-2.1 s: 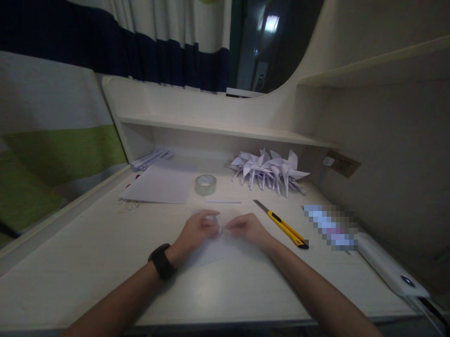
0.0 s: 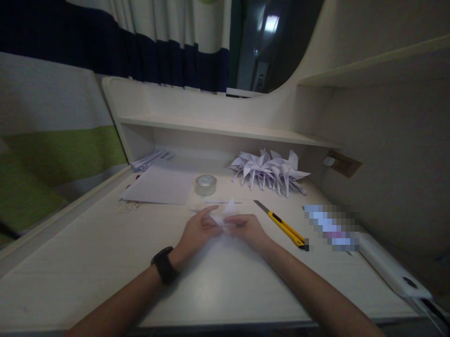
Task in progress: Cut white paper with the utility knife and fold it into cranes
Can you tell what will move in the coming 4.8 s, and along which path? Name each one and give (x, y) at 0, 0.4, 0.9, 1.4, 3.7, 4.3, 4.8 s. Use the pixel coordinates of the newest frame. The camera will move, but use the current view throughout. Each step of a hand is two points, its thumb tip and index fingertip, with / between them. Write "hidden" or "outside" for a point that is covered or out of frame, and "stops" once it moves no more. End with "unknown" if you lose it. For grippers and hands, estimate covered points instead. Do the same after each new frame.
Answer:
left hand: (221, 230)/(218, 208) (220, 230)/(218, 208) (218, 231)/(219, 210) (218, 230)/(216, 218) unknown
right hand: (225, 234)/(223, 222) (225, 233)/(224, 222) (225, 235)/(225, 222) (225, 234)/(226, 222) (229, 226)/(230, 218) (230, 224)/(231, 217) (235, 217)/(237, 210)

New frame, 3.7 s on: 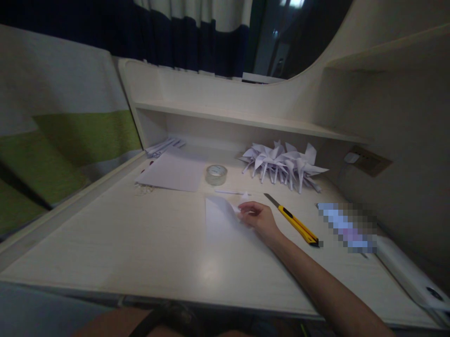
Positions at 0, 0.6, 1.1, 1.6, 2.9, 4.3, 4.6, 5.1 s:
white paper pinwheel sheet: (226, 218) (225, 210) (231, 207) (231, 208) (244, 202) stops
right hand: (239, 216)/(240, 209) (241, 214)/(242, 208) (246, 208)/(248, 202) (248, 206)/(249, 200) (249, 204)/(251, 201) (245, 208)/(250, 207) stops

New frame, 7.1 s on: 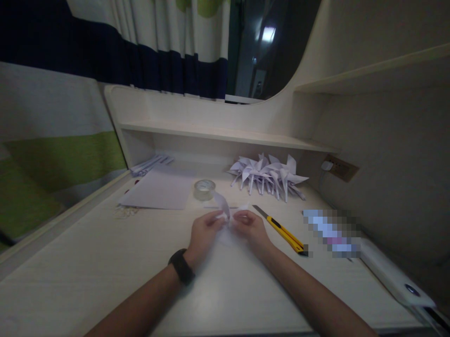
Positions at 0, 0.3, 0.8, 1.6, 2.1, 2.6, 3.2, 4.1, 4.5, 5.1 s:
left hand: (225, 219)/(224, 212) (226, 220)/(226, 213) (225, 220)/(225, 214) (227, 221)/(226, 214) (227, 222)/(226, 215) (227, 222)/(224, 212) (228, 224)/(223, 213) (230, 222)/(223, 210) (215, 214)/(208, 206) (217, 210)/(213, 204)
right hand: (232, 223)/(235, 218) (230, 226)/(233, 220) (230, 227)/(232, 221) (232, 225)/(233, 219) (232, 225)/(234, 220) (230, 226)/(234, 220) (230, 225)/(235, 221) (234, 218)/(236, 217) (245, 211)/(248, 207) (246, 210)/(249, 207)

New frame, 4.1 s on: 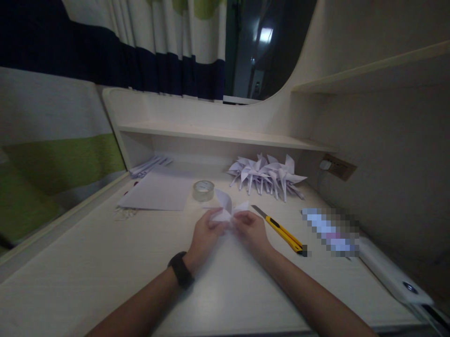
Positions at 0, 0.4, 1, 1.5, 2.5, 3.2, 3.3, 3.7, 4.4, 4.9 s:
white paper pinwheel sheet: (228, 213) (229, 212) (229, 211) (222, 214) (219, 219) (223, 214) (222, 215) (217, 223) (223, 220) (223, 220)
left hand: (228, 222)/(222, 210) (214, 214)/(206, 207) (216, 210)/(211, 204) (207, 207)/(207, 206) (205, 206)/(204, 206) (208, 206)/(210, 208) (209, 207)/(209, 204) (212, 213)/(207, 203) (213, 219)/(217, 210) (215, 212)/(219, 214)
right hand: (232, 218)/(235, 217) (243, 211)/(246, 207) (244, 210)/(247, 207) (234, 220)/(237, 213) (236, 236)/(220, 224) (234, 220)/(231, 216) (233, 221)/(230, 217) (229, 227)/(225, 225) (230, 224)/(228, 221) (229, 225)/(228, 221)

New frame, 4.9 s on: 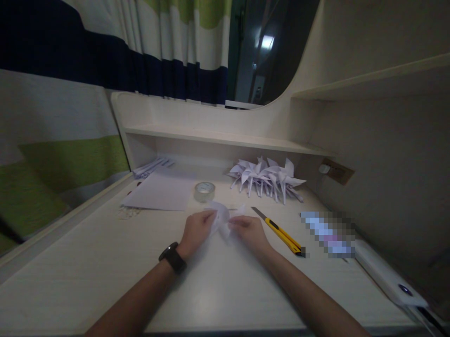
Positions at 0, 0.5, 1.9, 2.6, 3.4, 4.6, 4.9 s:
left hand: (216, 213)/(219, 215) (215, 215)/(217, 215) (225, 220)/(224, 219) stops

